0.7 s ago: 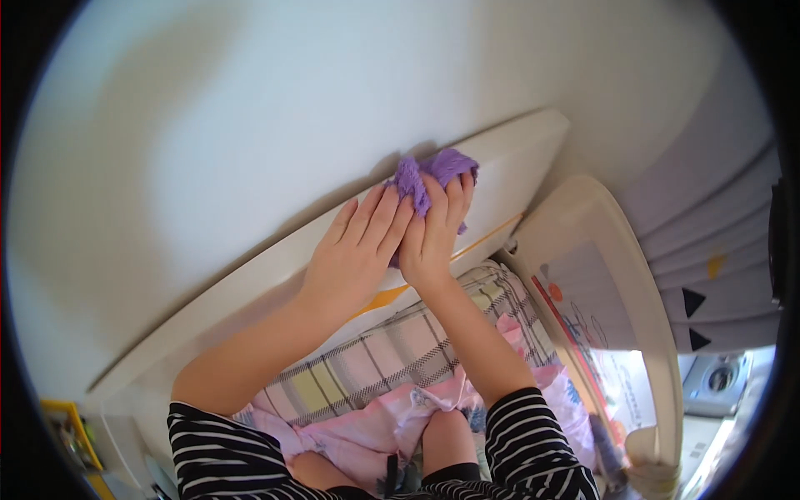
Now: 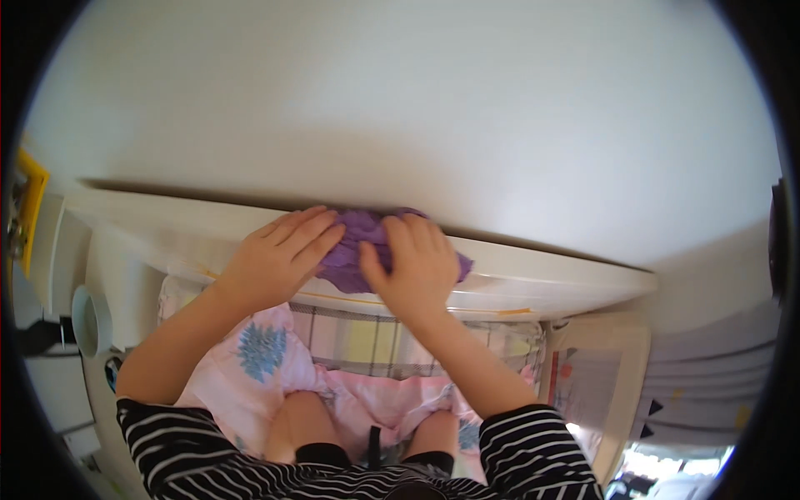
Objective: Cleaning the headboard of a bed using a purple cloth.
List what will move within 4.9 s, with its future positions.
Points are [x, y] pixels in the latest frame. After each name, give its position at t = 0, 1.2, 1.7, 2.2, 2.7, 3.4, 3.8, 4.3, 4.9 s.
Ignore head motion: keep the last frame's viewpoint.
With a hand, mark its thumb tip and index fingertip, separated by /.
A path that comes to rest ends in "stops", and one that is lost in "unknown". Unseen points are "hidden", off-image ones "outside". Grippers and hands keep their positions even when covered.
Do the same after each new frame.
purple cloth: [372, 246] [376, 247] [370, 249] [366, 253] [275, 231] [232, 225] [228, 219] [222, 224] [217, 230]
left hand: [313, 264]/[332, 230] [304, 266]/[336, 235] [322, 245]/[344, 215] [325, 245]/[343, 218] [244, 245]/[251, 220] [186, 246]/[197, 221] [178, 237]/[196, 206] [186, 234]/[198, 202] [191, 226]/[194, 200]
right hand: [367, 246]/[385, 224] [366, 249]/[387, 235] [376, 228]/[394, 226] [380, 230]/[392, 228] [278, 230]/[285, 214] [240, 232]/[258, 208] [227, 224]/[246, 200] [226, 217]/[242, 197] [222, 210]/[233, 201]

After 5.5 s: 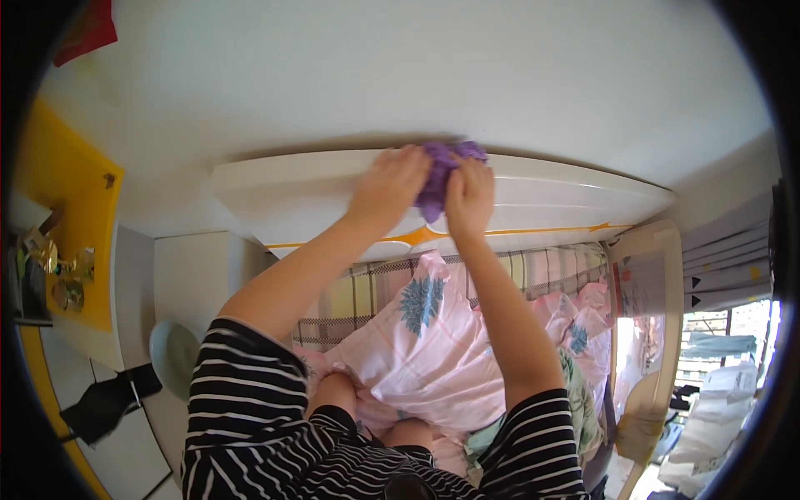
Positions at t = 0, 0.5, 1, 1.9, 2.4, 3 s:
purple cloth: [441, 175] [339, 178] [329, 178] [317, 186] [322, 185] [245, 186]
left hand: [404, 184]/[420, 160] [309, 198]/[313, 159] [274, 201]/[299, 167] [274, 185]/[298, 162] [287, 182]/[301, 158] [224, 198]/[221, 173]
right hand: [448, 173]/[450, 159] [340, 190]/[338, 161] [334, 195]/[343, 162] [326, 181]/[340, 157] [332, 176]/[343, 150] [247, 176]/[250, 159]

